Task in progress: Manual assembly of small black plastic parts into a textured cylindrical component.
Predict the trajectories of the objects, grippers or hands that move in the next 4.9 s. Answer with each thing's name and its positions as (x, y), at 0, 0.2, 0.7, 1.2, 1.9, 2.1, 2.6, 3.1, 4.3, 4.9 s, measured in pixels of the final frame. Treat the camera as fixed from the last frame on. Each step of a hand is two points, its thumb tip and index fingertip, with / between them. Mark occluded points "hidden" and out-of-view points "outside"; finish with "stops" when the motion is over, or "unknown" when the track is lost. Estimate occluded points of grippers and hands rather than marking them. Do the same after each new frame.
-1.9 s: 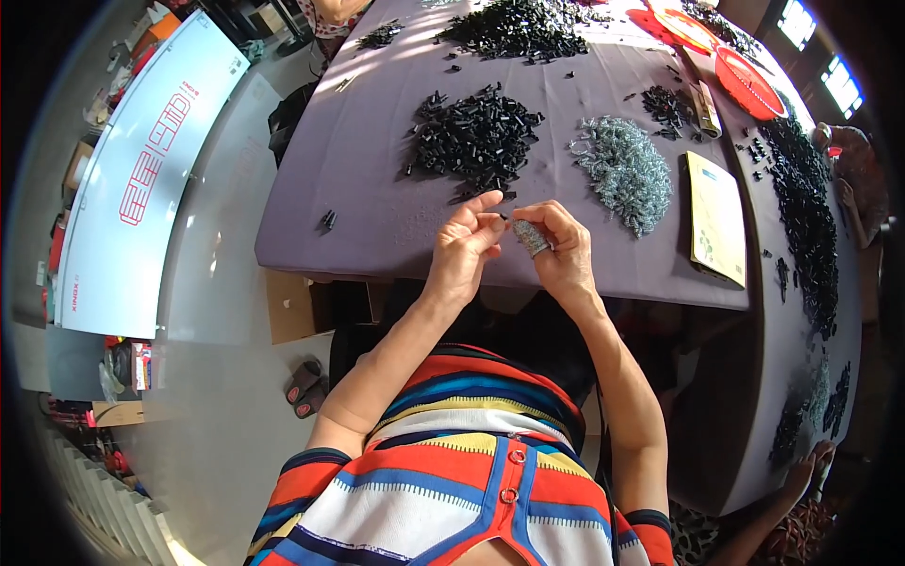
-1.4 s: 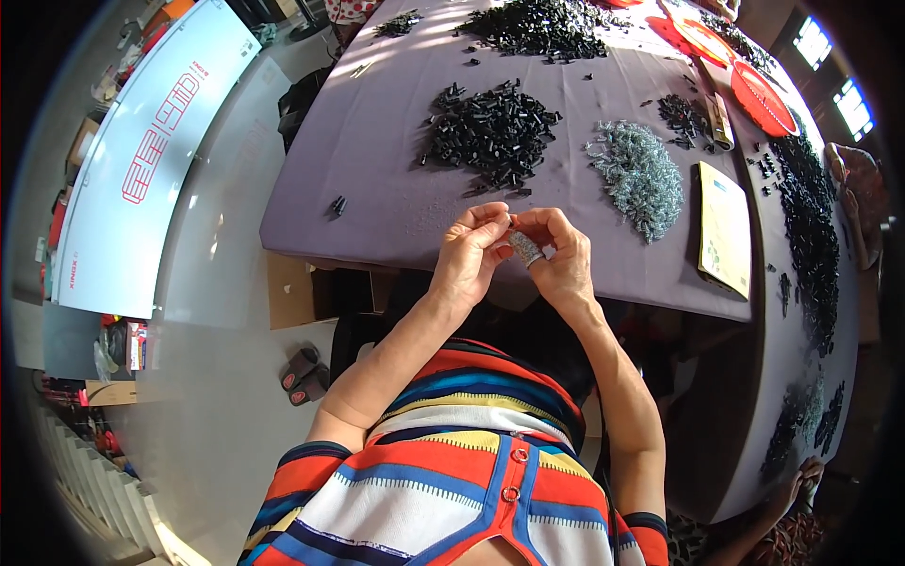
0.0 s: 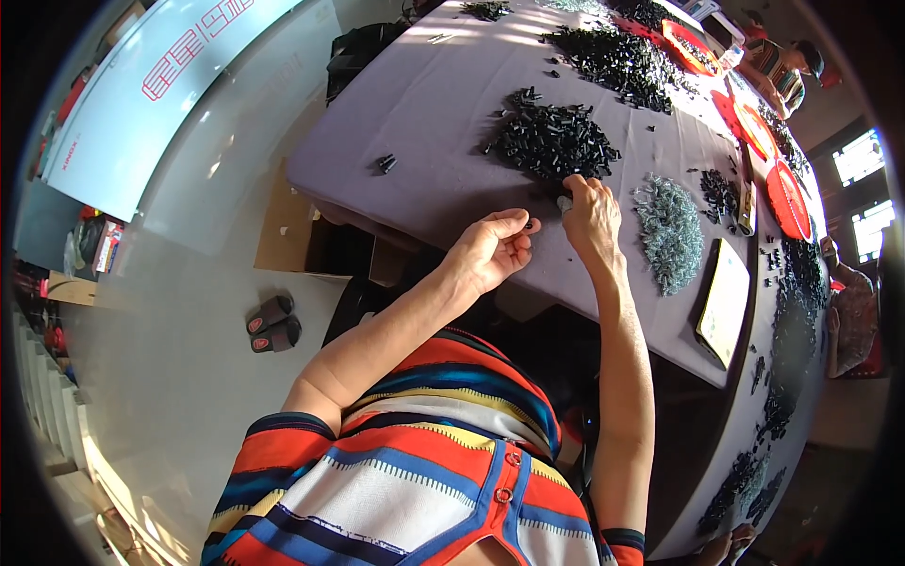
small black plastic clip: (527, 224) (529, 225) (531, 227) (543, 231) (552, 235) (556, 233) (557, 233) (558, 231) (557, 241) (566, 257)
left hand: (522, 214)/(521, 213) (525, 215)/(524, 214) (525, 217)/(524, 215) (532, 223)/(535, 217) (539, 226)/(542, 216) (541, 227)/(544, 215) (542, 231)/(545, 217) (544, 232)/(548, 218) (543, 238)/(544, 218) (551, 246)/(554, 224)
right hand: (575, 202)/(570, 185) (577, 196)/(571, 182) (595, 196)/(587, 184) (583, 241)/(580, 222) (557, 251)/(557, 245) (559, 252)/(558, 245) (560, 253)/(559, 244) (566, 251)/(562, 247) (542, 260)/(565, 237) (539, 275)/(558, 243)

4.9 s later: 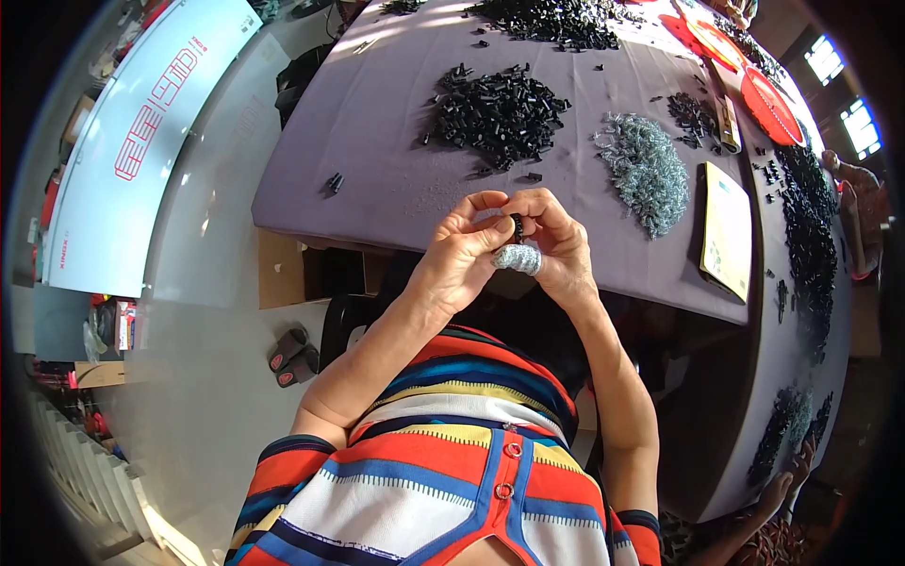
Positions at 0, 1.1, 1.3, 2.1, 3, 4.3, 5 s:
small black plastic clip: (516, 226) (522, 234) (521, 233) hidden (356, 186) stops
left hand: (502, 220)/(502, 195) (508, 231)/(497, 200) (504, 233)/(497, 200) (372, 178)/(366, 173) (510, 196)/(514, 192) (505, 206)/(511, 198) (515, 216)/(513, 196)
right hand: (496, 252)/(507, 214) (509, 268)/(511, 216) (507, 260)/(511, 220) (571, 214)/(567, 195) (523, 203)/(523, 194) (638, 225)/(631, 210) (617, 219)/(612, 208)

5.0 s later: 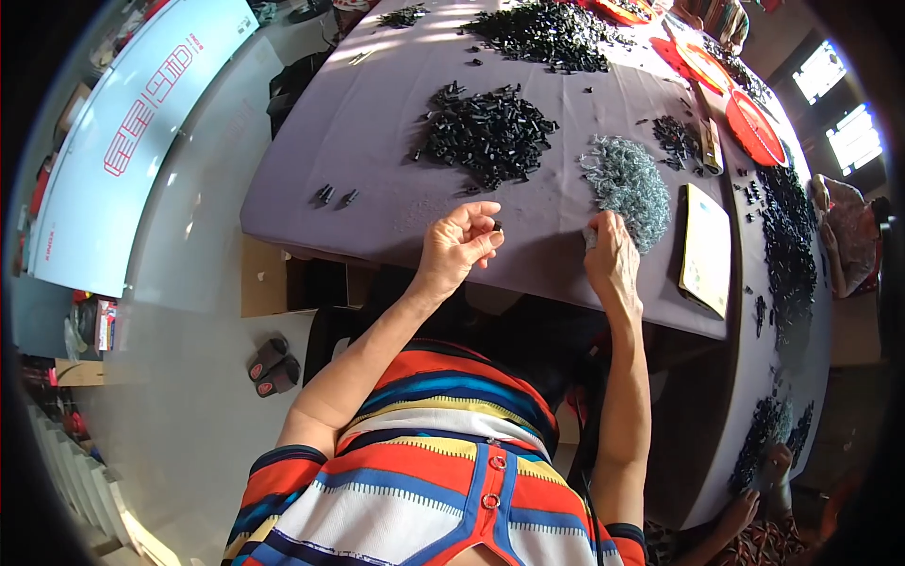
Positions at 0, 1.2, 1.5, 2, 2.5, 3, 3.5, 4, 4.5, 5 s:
small black plastic clip: (496, 225) (492, 227) (479, 217) (479, 215) (482, 218) (490, 229) stops
left hand: (499, 234)/(498, 214) (480, 217)/(485, 217) (469, 208)/(472, 208) (469, 209)/(474, 207) (473, 211)/(473, 207) (479, 219)/(481, 211) (480, 226)/(480, 211) stops
right hand: (598, 237)/(594, 227) (513, 237)/(508, 221) (521, 199)/(505, 184) (501, 188)/(503, 186) (516, 234)/(512, 218) (499, 243)/(501, 233) (503, 241)/(504, 238) (505, 244)/(504, 236) (505, 245)/(505, 239) (497, 246)/(508, 241)

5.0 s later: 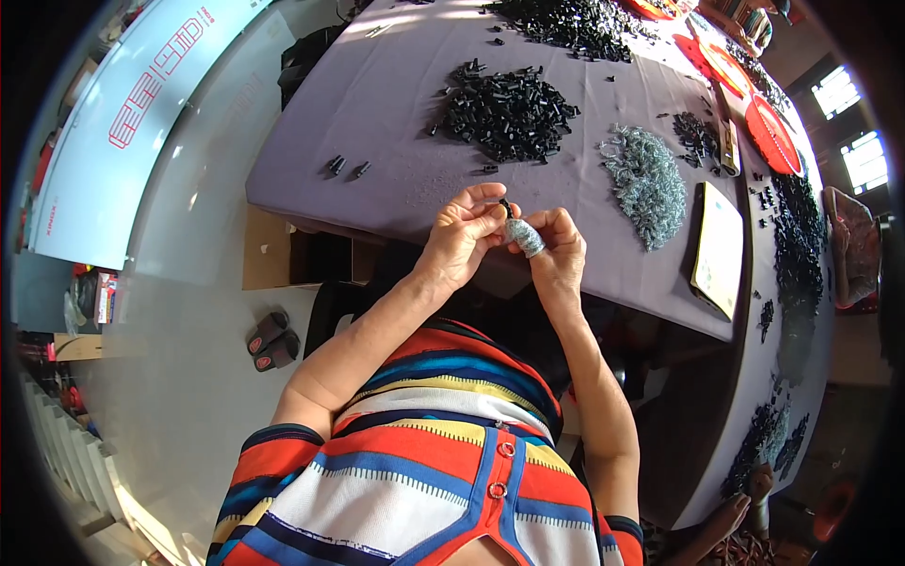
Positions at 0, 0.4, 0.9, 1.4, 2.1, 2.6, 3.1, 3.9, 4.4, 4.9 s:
small black plastic clip: (506, 208) (513, 224) (520, 235) (525, 236) hidden hidden hidden hidden hidden hidden
small black plastic clip: hidden hidden hidden hidden hidden hidden hidden hidden (490, 169) (506, 179)
left hand: (500, 207)/(502, 188) (508, 217)/(507, 192) (512, 231)/(518, 202) (515, 229)/(519, 204) (359, 153)/(356, 145) (373, 156)/(370, 148) (373, 159)/(369, 151) (374, 159)/(369, 151) (487, 175)/(485, 166) (504, 182)/(509, 175)
right hand: (515, 228)/(526, 224) (507, 243)/(515, 202) (503, 253)/(514, 224) (506, 250)/(516, 225) (528, 219)/(531, 201) (637, 228)/(633, 211) (635, 231)/(629, 211) (618, 219)/(616, 207) (600, 227)/(600, 213) (555, 226)/(560, 213)

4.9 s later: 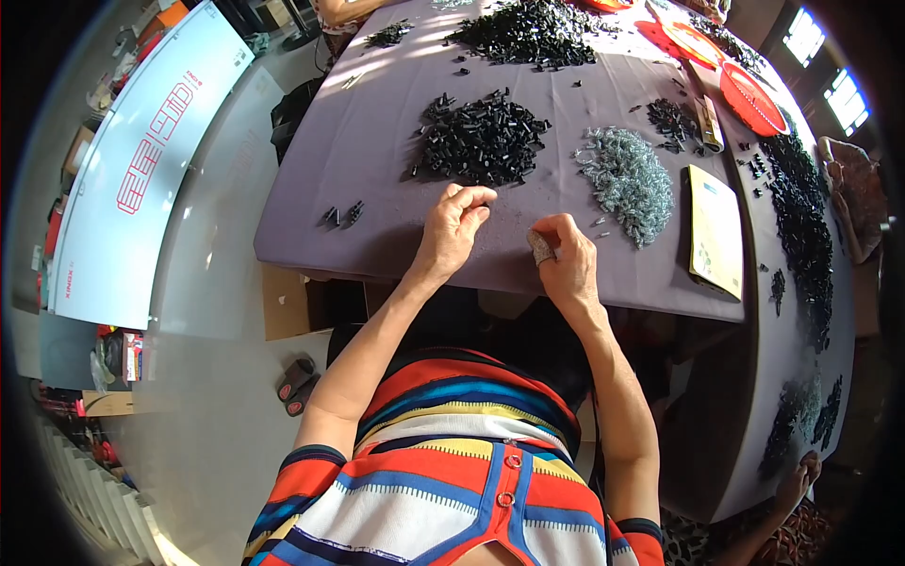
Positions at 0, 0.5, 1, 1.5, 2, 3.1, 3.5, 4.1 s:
small black plastic clip: (488, 205) (504, 237) (505, 241) (485, 232) (487, 228) (496, 234) stops
left hand: (487, 208)/(490, 201) (500, 224)/(498, 214) (497, 230)/(497, 230) (476, 225)/(478, 223) (481, 226)/(483, 217) (489, 231)/(490, 219) (487, 233)/(489, 221) (492, 238)/(493, 224)
right hand: (542, 242)/(543, 229) (518, 253)/(523, 238) (516, 251)/(524, 237) (536, 193)/(535, 178) (543, 215)/(535, 194) (509, 256)/(514, 239) (520, 258)/(517, 241) (525, 262)/(512, 243)

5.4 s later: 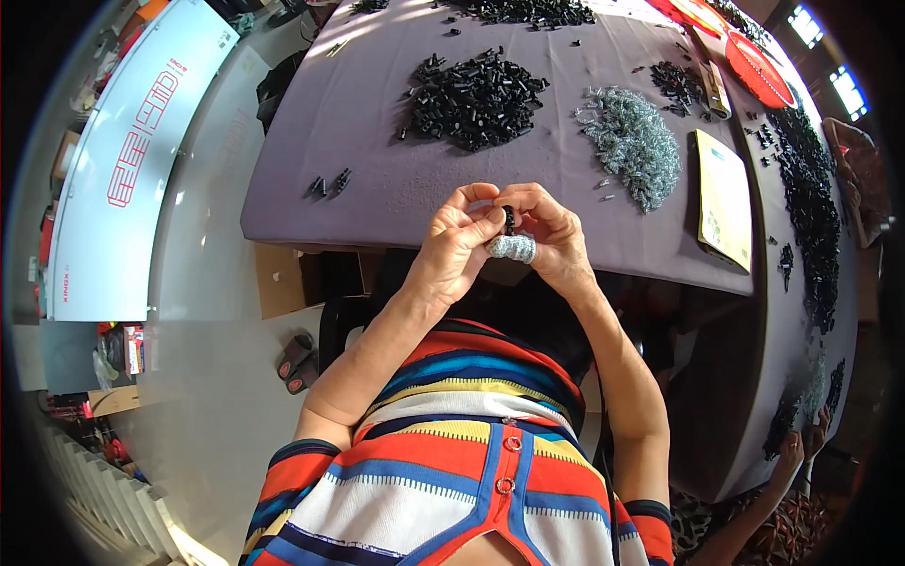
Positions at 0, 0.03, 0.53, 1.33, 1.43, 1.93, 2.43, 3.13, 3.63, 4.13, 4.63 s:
small black plastic clip: (508, 219) (509, 219) (509, 221) (483, 219) (463, 211) (377, 176) (312, 154) stops
small black plastic piece: hidden hidden hidden hidden hidden hidden hidden (479, 149) (511, 187) (514, 200) (512, 204)
left hand: (498, 211)/(495, 190) (498, 212)/(496, 190) (500, 214)/(493, 190) (486, 206)/(482, 199) (488, 206)/(486, 199) (360, 176)/(357, 175) (393, 159)/(393, 157) (489, 149)/(486, 141) (514, 198)/(515, 183) (514, 206)/(519, 188) (502, 199)/(508, 192)
right hand: (494, 243)/(499, 209) (495, 243)/(500, 210) (495, 241)/(503, 210) (622, 196)/(616, 184) (620, 200)/(613, 190) (607, 198)/(601, 187) (598, 204)/(589, 186) (589, 201)/(586, 187) (552, 216)/(541, 191) (552, 220)/(540, 195) (538, 229)/(526, 205)

